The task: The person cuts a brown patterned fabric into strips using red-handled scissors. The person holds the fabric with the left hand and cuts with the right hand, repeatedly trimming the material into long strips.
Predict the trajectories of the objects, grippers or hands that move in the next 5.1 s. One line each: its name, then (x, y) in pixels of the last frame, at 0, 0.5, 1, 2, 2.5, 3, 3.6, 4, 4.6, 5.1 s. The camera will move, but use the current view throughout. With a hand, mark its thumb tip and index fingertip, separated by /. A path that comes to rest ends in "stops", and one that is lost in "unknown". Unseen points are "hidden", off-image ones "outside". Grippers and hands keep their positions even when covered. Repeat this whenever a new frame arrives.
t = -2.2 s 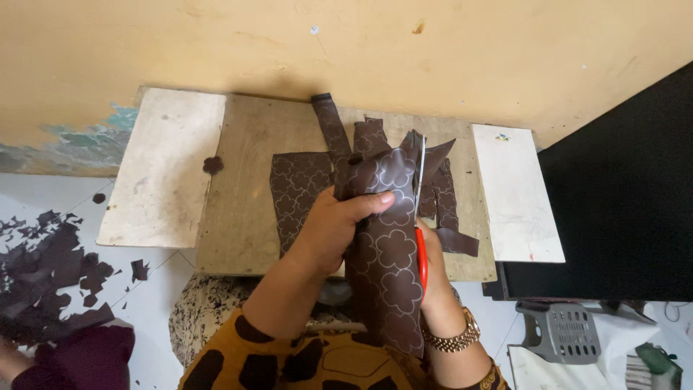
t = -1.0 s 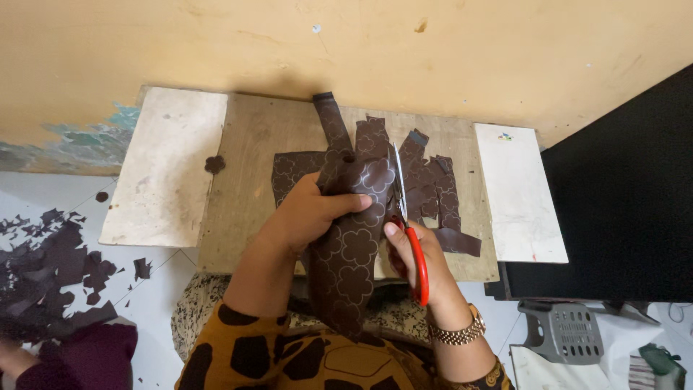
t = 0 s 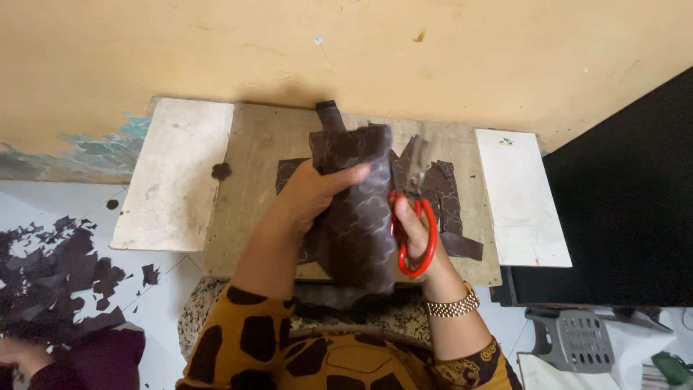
red-handled scissors: (415, 197) (487, 148) (535, 140) (412, 237) (416, 238) (419, 159) (406, 177) (411, 187) stops
brown flower-patterned fabric sheet: (355, 206) (389, 177) (414, 123) (359, 143) (357, 146) (359, 62) (347, 84) (355, 90) (353, 91) (368, 106)
left hand: (364, 173)/(367, 161) (347, 135)/(364, 118) (382, 209)/(383, 178) (379, 172)/(400, 155) (377, 177)/(400, 162) (384, 71)/(399, 53) (366, 104)/(378, 83) (369, 117)/(382, 95) (368, 121)/(384, 102) (382, 130)/(404, 120)
right hand: (400, 200)/(383, 207) (426, 177)/(437, 171) (461, 149)/(467, 116) (404, 255)/(386, 254) (406, 260)/(391, 253) (419, 168)/(392, 188) (401, 188)/(391, 207) (403, 193)/(394, 215) (394, 194)/(397, 219) (403, 184)/(395, 212)

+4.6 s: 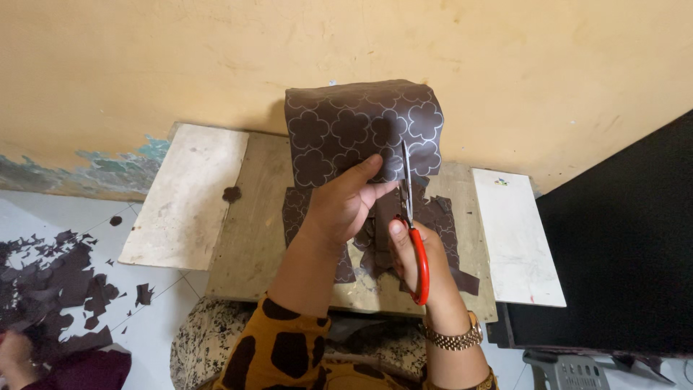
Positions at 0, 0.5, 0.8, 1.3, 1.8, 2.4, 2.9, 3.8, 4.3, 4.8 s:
red-handled scissors: (409, 219) (411, 216) (409, 215) (403, 217) (403, 219) (409, 217) (415, 218) (420, 214) (422, 212) (423, 206)
brown flower-patterned fabric sheet: (363, 130) (374, 143) (371, 143) (370, 146) (367, 147) (372, 145) (377, 144) (386, 153) (386, 150) (390, 148)
left hand: (374, 157)/(389, 141) (387, 166)/(406, 157) (383, 164)/(403, 160) (384, 163)/(404, 161) (378, 170)/(389, 166) (383, 167)/(397, 161) (385, 167)/(401, 165) (394, 173)/(411, 178) (394, 171)/(413, 173) (398, 171)/(419, 192)
right hand: (395, 224)/(396, 248) (404, 216)/(395, 241) (402, 217)/(395, 244) (397, 215)/(387, 243) (395, 220)/(382, 244) (400, 217)/(389, 239) (407, 215)/(397, 244) (417, 214)/(396, 240) (418, 211)/(401, 241) (421, 202)/(399, 234)

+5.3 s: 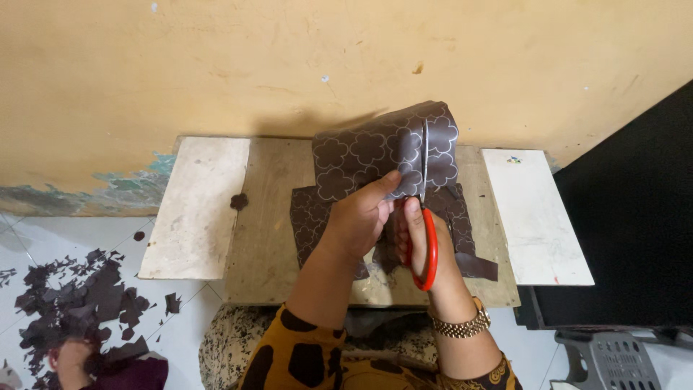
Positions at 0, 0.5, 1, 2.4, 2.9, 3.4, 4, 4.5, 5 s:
red-handled scissors: (422, 203) (424, 201) (428, 202) (425, 208) (423, 210) (429, 209) (432, 206) (445, 221) (436, 229)
brown flower-patterned fabric sheet: (384, 149) (385, 148) (384, 144) (378, 147) (378, 143) (389, 143) (390, 139) (406, 122) (370, 175)
left hand: (392, 174)/(411, 174) (391, 171)/(412, 174) (393, 178)/(410, 179) (381, 182)/(390, 190) (378, 197)/(389, 199) (387, 197)/(385, 216) (390, 194)/(396, 208) (245, 171)/(347, 147) (314, 185)/(335, 153)
right hand: (416, 200)/(406, 232) (414, 199)/(404, 231) (419, 203)/(410, 230) (416, 207)/(408, 239) (420, 210)/(405, 241) (427, 211)/(399, 227) (425, 208)/(403, 226) (456, 239)/(446, 263) (425, 247)/(440, 261)

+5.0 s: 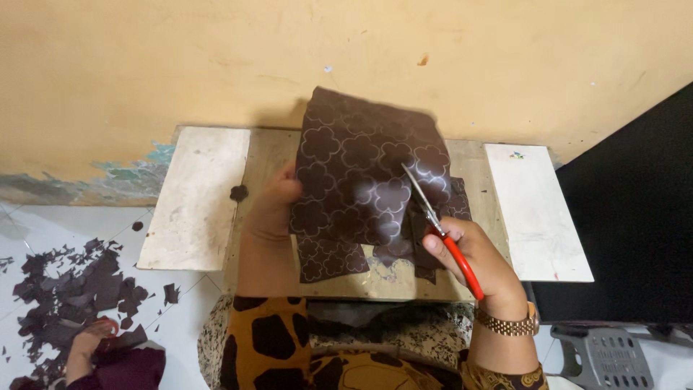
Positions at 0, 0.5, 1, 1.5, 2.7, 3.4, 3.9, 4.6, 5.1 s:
red-handled scissors: (435, 223) (431, 220) (419, 217) (421, 217) (427, 220) (429, 219) (435, 216) (435, 213) (439, 209)
brown flower-patterned fabric sheet: (370, 168) (379, 128) (380, 128) (392, 131) (393, 134) (391, 130) (399, 136) (397, 135) (404, 136)
left hand: (313, 176)/(336, 145) (374, 173)/(370, 145) (382, 164)/(375, 140) (392, 170)/(385, 141) (399, 166)/(392, 146) (400, 163)/(396, 142) (408, 171)/(405, 153) (408, 169)/(406, 152) (413, 172)/(411, 154)
right hand: (423, 241)/(438, 255) (417, 232)/(425, 249) (415, 226)/(397, 246) (404, 234)/(399, 249) (408, 241)/(403, 249) (412, 224)/(408, 247) (416, 222)/(409, 248) (418, 218)/(409, 239) (421, 216)/(408, 228)

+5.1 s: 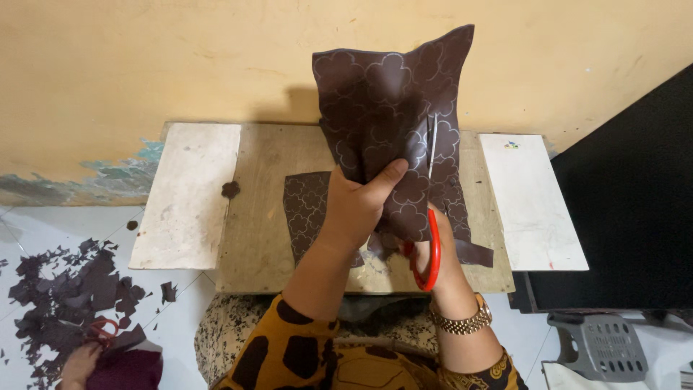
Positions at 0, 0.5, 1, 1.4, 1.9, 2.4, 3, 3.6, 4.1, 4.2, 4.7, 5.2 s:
red-handled scissors: (430, 202) (424, 203) (418, 211) (415, 214) (416, 215) (415, 215) (421, 209) (425, 205) (427, 203) (427, 202) (428, 203) (441, 268)
brown flower-patterned fabric sheet: (392, 128) (388, 129) (383, 134) (380, 134) (388, 139) (385, 140) (391, 139) (395, 140) (397, 143) (396, 146) (395, 147) (407, 148)
left hand: (401, 165)/(399, 146) (392, 165)/(386, 141) (382, 170)/(378, 143) (373, 171)/(373, 142) (378, 178)/(378, 153) (378, 174)/(376, 150) (388, 174)/(389, 151) (398, 169)/(399, 151) (401, 173)/(405, 160) (402, 177)/(404, 165) (404, 178)/(409, 167) (380, 158)/(405, 164)
right hand: (412, 208)/(399, 221) (411, 214)/(401, 222) (402, 223)/(402, 233) (402, 229)/(405, 241) (402, 232)/(395, 231) (402, 232)/(400, 236) (407, 225)/(409, 234) (410, 208)/(398, 221) (410, 208)/(397, 212) (410, 204)/(397, 206) (416, 206)/(399, 216) (410, 212)/(404, 215)

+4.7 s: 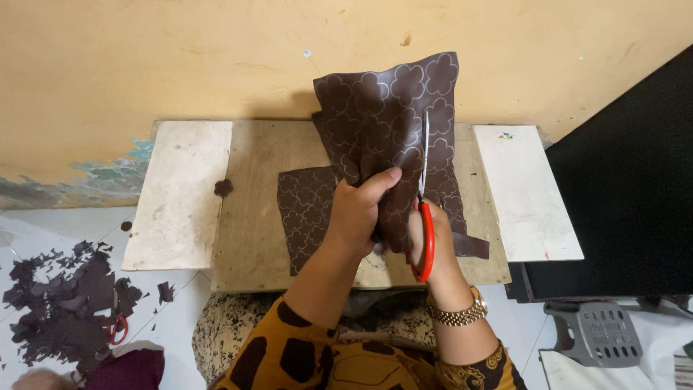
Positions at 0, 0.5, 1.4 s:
red-handled scissors: (422, 197) (436, 261) (405, 210)
brown flower-patterned fabric sheet: (388, 143) (399, 144) (378, 155)
left hand: (397, 173)/(402, 162) (372, 155)/(398, 159) (378, 152)/(381, 142)
right hand: (411, 201)/(394, 210) (405, 206)/(400, 209) (382, 220)/(374, 213)

